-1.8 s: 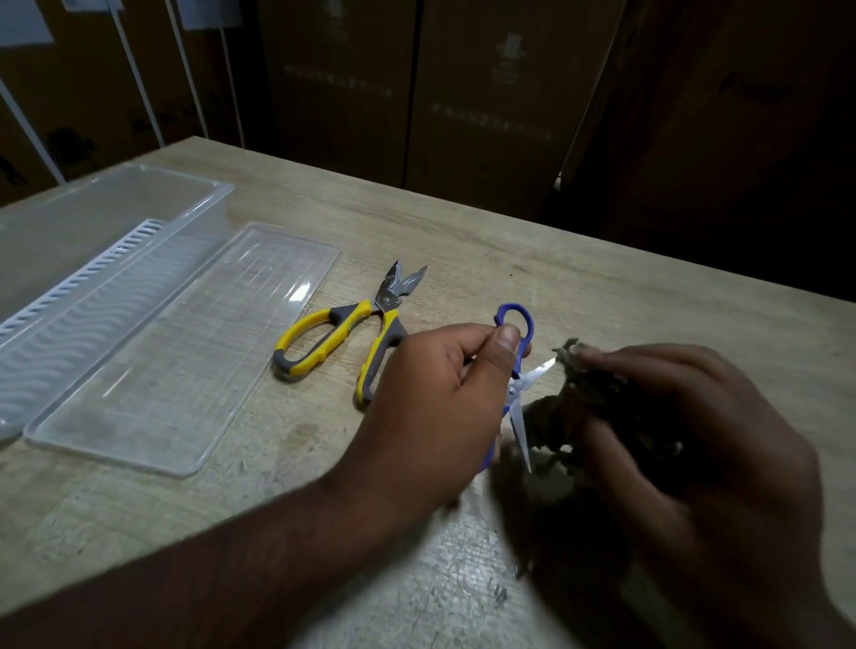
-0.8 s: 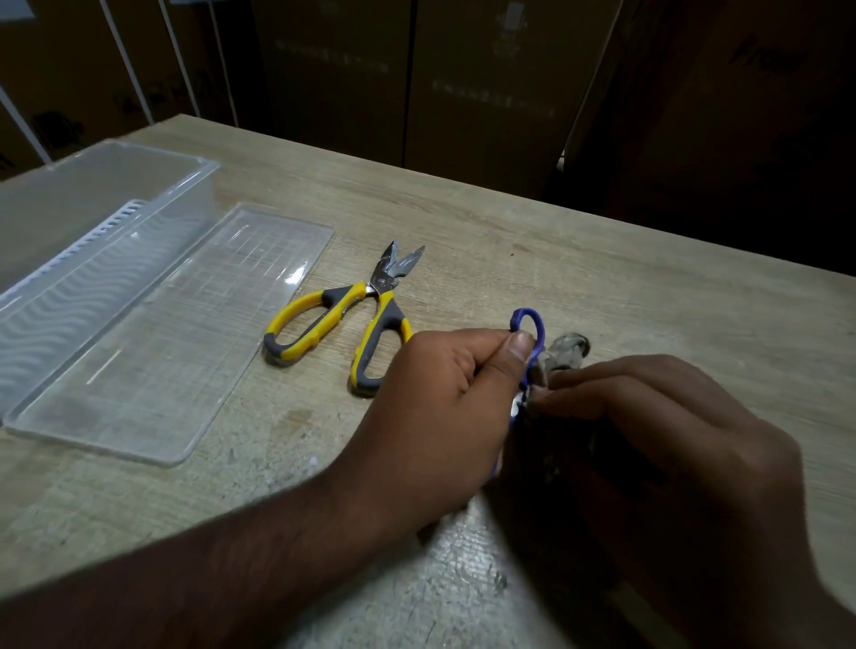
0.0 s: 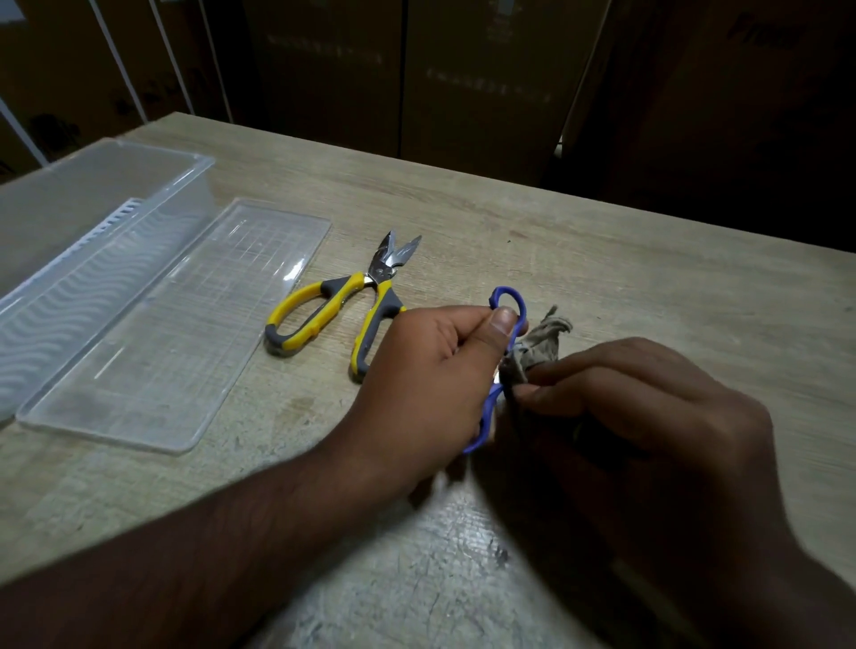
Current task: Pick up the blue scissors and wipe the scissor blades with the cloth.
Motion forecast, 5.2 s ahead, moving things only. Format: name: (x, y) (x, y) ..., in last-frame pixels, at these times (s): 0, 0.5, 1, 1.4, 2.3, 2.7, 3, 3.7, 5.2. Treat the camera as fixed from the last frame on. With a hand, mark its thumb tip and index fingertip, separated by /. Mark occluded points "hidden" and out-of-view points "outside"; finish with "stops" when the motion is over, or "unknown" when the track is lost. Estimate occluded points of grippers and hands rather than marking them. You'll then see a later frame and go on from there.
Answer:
small blue scissors: (503, 369) (516, 361) (517, 354) (528, 352) (504, 372) (510, 351) (508, 365) (526, 369) (504, 369)
crumpled grey cloth: (542, 368) (612, 383) (575, 393) (545, 417) (607, 420) (558, 406) (539, 427) (531, 469) (534, 429)
left hand: (504, 303)/(493, 354) (505, 299)/(500, 347) (513, 298)/(524, 350) (528, 312)/(522, 361) (514, 313)/(500, 361) (509, 305)/(509, 350) (509, 306)/(505, 358) (530, 326)/(514, 381) (501, 309)/(492, 357)
right hand: (533, 397)/(538, 396) (650, 324)/(645, 295) (561, 375)/(539, 325) (553, 368)/(551, 350) (621, 344)/(613, 352) (529, 379)/(535, 344) (544, 382)/(529, 351) (545, 368)/(564, 363) (545, 364)/(535, 346)

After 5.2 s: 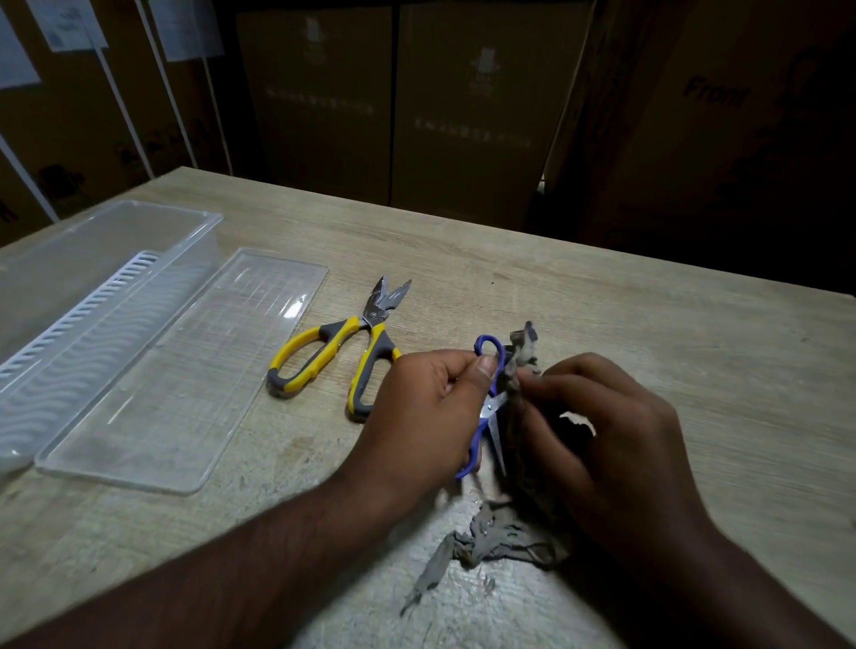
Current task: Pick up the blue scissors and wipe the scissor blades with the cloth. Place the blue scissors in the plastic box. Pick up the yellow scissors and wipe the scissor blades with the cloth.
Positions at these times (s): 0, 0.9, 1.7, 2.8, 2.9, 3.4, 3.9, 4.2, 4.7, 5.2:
small blue scissors: (490, 405) (489, 392) (478, 387) (393, 356) (349, 340) (41, 266) (85, 336) (82, 335) stops
yellow and grey scissors: (366, 325) (366, 325) (366, 325) (366, 325) (366, 325) (366, 325) (366, 325) (366, 325) (383, 327) (499, 287)
crumpled grey cloth: (519, 462) (550, 429) (551, 384) (596, 393) stops
left hand: (485, 351)/(479, 394) (479, 346)/(488, 382) (465, 345)/(472, 362) (361, 358)/(382, 377) (349, 352)/(366, 368) (34, 263)/(27, 265) (77, 339)/(47, 343) (191, 267)/(202, 265) (347, 372)/(318, 350) (420, 258)/(419, 288)
right hand: (525, 401)/(516, 384) (569, 383)/(570, 363) (587, 389)/(587, 360) (397, 382)/(404, 380) (367, 367)/(364, 360) (385, 379)/(367, 380) (434, 400)/(423, 396) (377, 370)/(408, 403) (438, 356)/(442, 353) (543, 391)/(549, 379)

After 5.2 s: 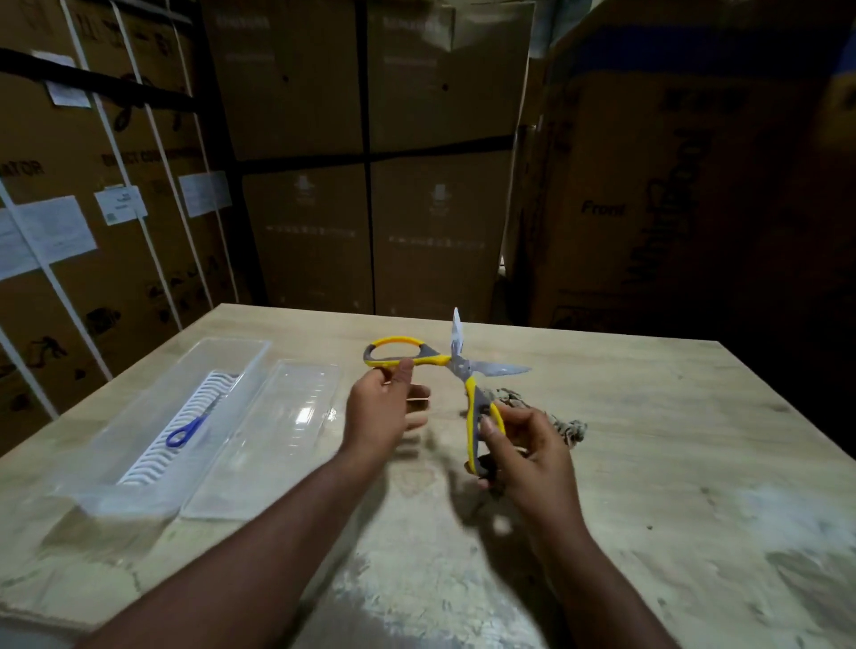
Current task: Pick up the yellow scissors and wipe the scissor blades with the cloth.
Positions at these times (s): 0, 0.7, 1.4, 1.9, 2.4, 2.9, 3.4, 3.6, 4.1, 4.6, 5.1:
yellow and grey scissors: (459, 368) (436, 405) (432, 413) (430, 419) (438, 432) (444, 444) (441, 442) (442, 442) (448, 443) (456, 448) (455, 445)
crumpled grey cloth: (551, 422) (551, 422) (551, 422) (535, 433) (513, 450) (468, 461) hidden hidden hidden (496, 440) (480, 453)
left hand: (409, 358)/(410, 375) (426, 380)/(423, 390) (427, 381)/(424, 395) (426, 386)/(425, 398) (437, 399)/(433, 411) (441, 415)/(438, 425) (436, 413)/(434, 430) (437, 414)/(439, 427) (443, 421)/(442, 432) (442, 421)/(445, 422) (439, 472)/(450, 408)
right hand: (487, 424)/(490, 418) (437, 471)/(448, 464) (531, 394)/(537, 379) unknown

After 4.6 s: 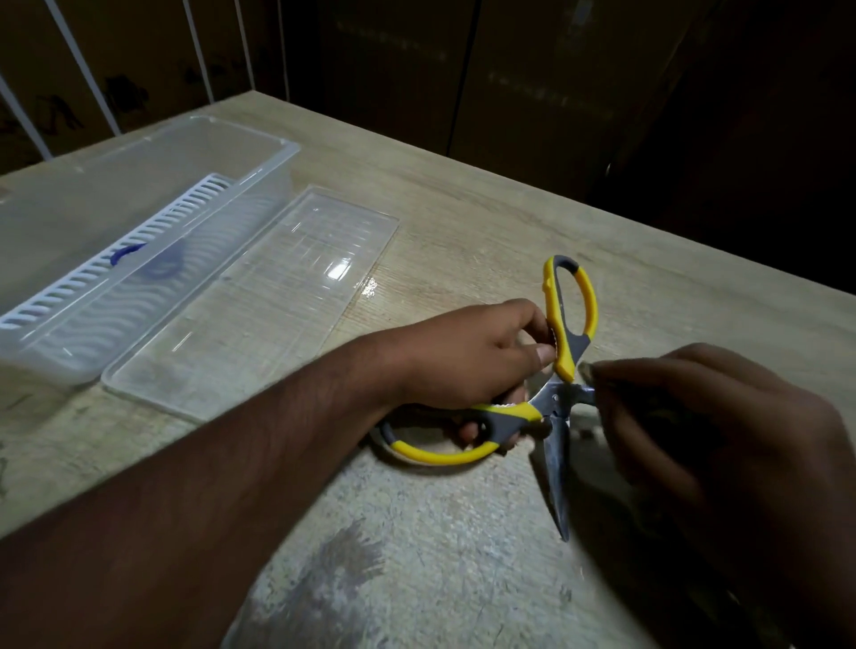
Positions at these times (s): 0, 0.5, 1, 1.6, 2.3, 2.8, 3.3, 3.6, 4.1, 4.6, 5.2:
yellow and grey scissors: (552, 396) (554, 390) (558, 392) (565, 383) (563, 392) (563, 377) (561, 375) (563, 375) (567, 367) (564, 368) (578, 362)
crumpled grey cloth: (655, 422) (602, 423) (625, 438) (574, 405) (581, 431) (599, 416) (574, 445) hidden hidden hidden (656, 486)
left hand: (550, 351)/(551, 352) (525, 434)/(563, 331) (530, 437)/(571, 327) (533, 429)/(580, 311) (547, 433)/(588, 310) (536, 416)/(573, 309) (540, 413)/(568, 307) (552, 417)/(590, 297) (542, 404)/(583, 295) (539, 407)/(588, 300) (564, 376)/(592, 298)
right hand: (612, 408)/(594, 372) (582, 407)/(570, 381) (587, 431)/(567, 399) (588, 404)/(567, 372) (583, 403)/(552, 393) (612, 416)/(584, 383) (599, 441)/(571, 425) (581, 443)/(564, 431) (615, 427)/(589, 413) (614, 445)/(589, 435) (646, 422)/(610, 388)

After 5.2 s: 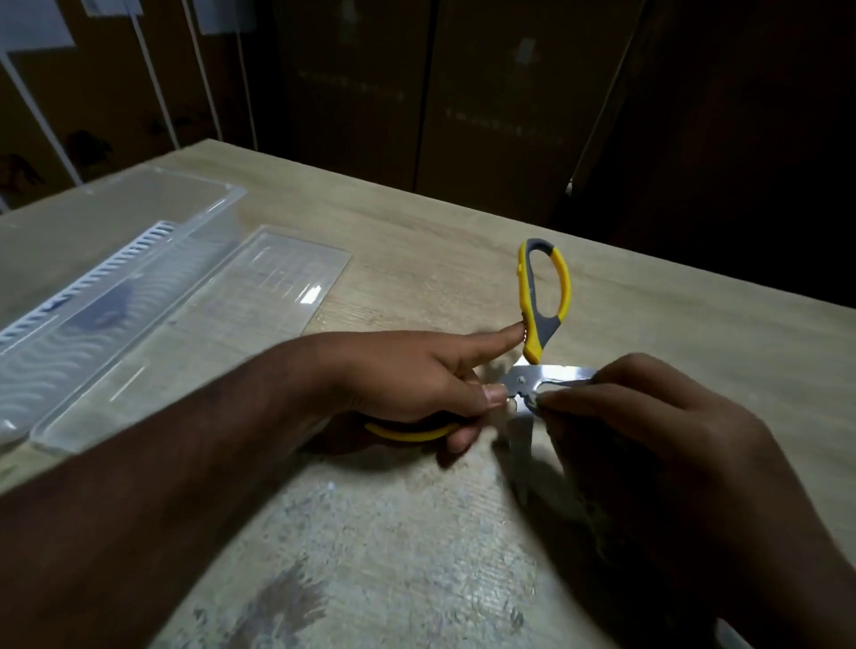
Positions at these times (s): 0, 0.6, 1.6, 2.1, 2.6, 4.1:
crumpled grey cloth: (588, 495) hidden hidden (605, 492) hidden (529, 471)
left hand: (507, 393)/(531, 315) (499, 400)/(529, 322) (485, 414)/(526, 328) (487, 407)/(525, 333) (487, 409)/(526, 343) (492, 411)/(530, 346)
right hand: (574, 432)/(545, 401) (537, 435)/(519, 426) (545, 410)/(530, 410) (598, 431)/(579, 396) (547, 427)/(523, 401) (539, 441)/(523, 437)

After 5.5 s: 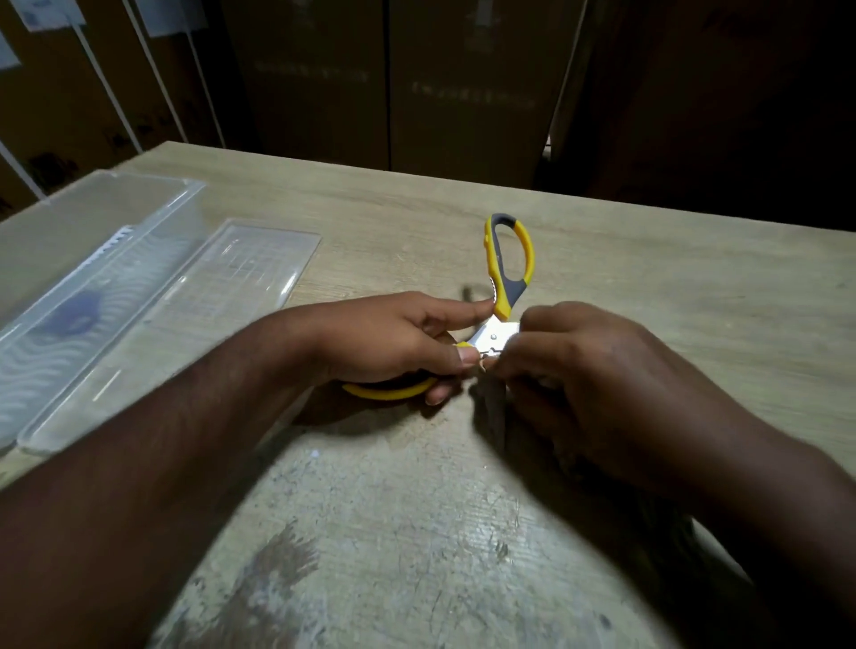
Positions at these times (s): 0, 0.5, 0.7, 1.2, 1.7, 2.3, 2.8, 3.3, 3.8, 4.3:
crumpled grey cloth: hidden (581, 457) (573, 461) (576, 471) (578, 480) (574, 474) (598, 524) (608, 506) (601, 520) (613, 542)
right hand: (517, 378)/(503, 385) (538, 374)/(516, 359) (528, 379)/(514, 378) (529, 399)/(518, 401) (518, 399)/(511, 402) (529, 393)/(504, 388) (519, 434)/(516, 449) (535, 401)/(510, 398) (527, 423)/(510, 426) (524, 446)/(491, 433)

